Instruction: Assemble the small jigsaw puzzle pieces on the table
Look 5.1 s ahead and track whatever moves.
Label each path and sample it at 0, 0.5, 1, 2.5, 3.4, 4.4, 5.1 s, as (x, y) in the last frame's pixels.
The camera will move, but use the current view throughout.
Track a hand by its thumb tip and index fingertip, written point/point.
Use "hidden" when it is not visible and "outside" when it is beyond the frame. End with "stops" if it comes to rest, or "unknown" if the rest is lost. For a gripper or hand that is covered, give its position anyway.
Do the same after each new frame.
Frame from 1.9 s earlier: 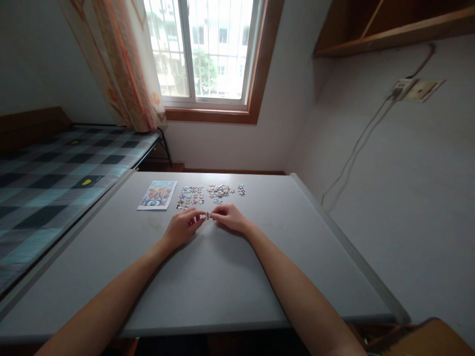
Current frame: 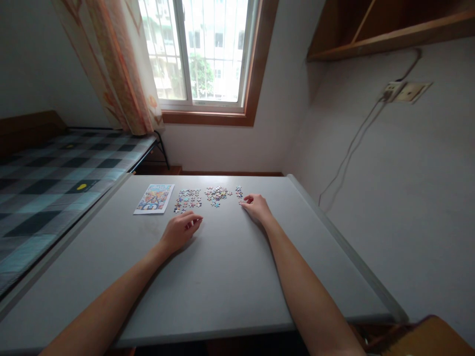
left hand: (200, 221)/(202, 222) (200, 221)/(203, 222) (200, 221)/(203, 222) (203, 227)/(191, 235) stops
right hand: (241, 204)/(243, 202) (241, 201)/(241, 201) (241, 201)/(241, 201) (215, 216)/(220, 220) (215, 213)/(219, 215) (218, 212)/(216, 211) (218, 212)/(218, 206)

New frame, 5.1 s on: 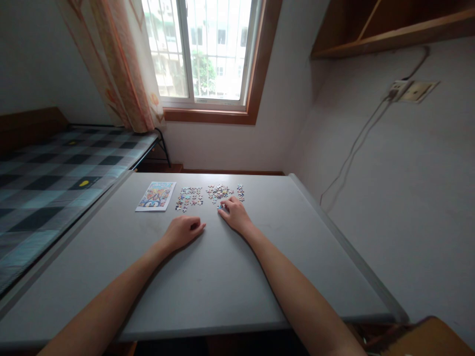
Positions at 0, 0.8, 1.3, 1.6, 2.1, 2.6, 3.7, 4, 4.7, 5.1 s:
blue jigsaw piece: (221, 207) (220, 209) (219, 208) (219, 210) (217, 210) (220, 209) (219, 208) (219, 208) (208, 215) (208, 217)
left hand: (204, 225)/(194, 233) (204, 225)/(193, 233) (204, 225)/(193, 233) (204, 225)/(193, 233) (204, 225)/(194, 233) (204, 225)/(193, 233) (204, 225)/(195, 233) (204, 224)/(199, 229) (202, 220)/(204, 214) (204, 221)/(207, 216)
right hand: (219, 210)/(219, 205) (220, 209)/(221, 209) (221, 209)/(221, 209) (221, 210)/(221, 210) (219, 211)/(220, 210) (218, 211)/(218, 209) (219, 212)/(220, 208) (219, 210)/(217, 208) (205, 221)/(205, 211) (206, 222)/(208, 211)

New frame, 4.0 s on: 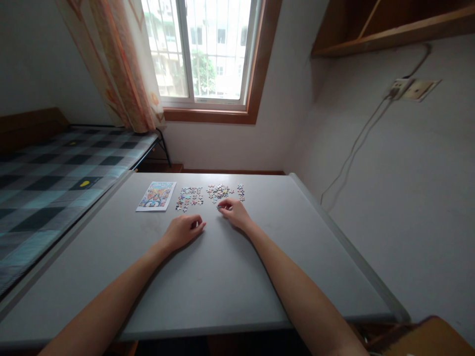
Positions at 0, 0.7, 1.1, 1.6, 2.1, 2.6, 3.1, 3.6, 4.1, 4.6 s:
blue jigsaw piece: (220, 208) (208, 215) stops
left hand: (204, 224)/(200, 229) (203, 220)/(205, 214) (205, 221)/(207, 216) (202, 218)/(203, 213) (203, 219)/(203, 214) (202, 221)/(203, 212) (203, 220)/(204, 217) (202, 219)/(203, 218) (202, 219)/(202, 220) (202, 221)/(203, 223)
right hand: (219, 210)/(218, 208) (206, 221)/(206, 211) (206, 222)/(208, 211) (207, 216)/(208, 218) stops

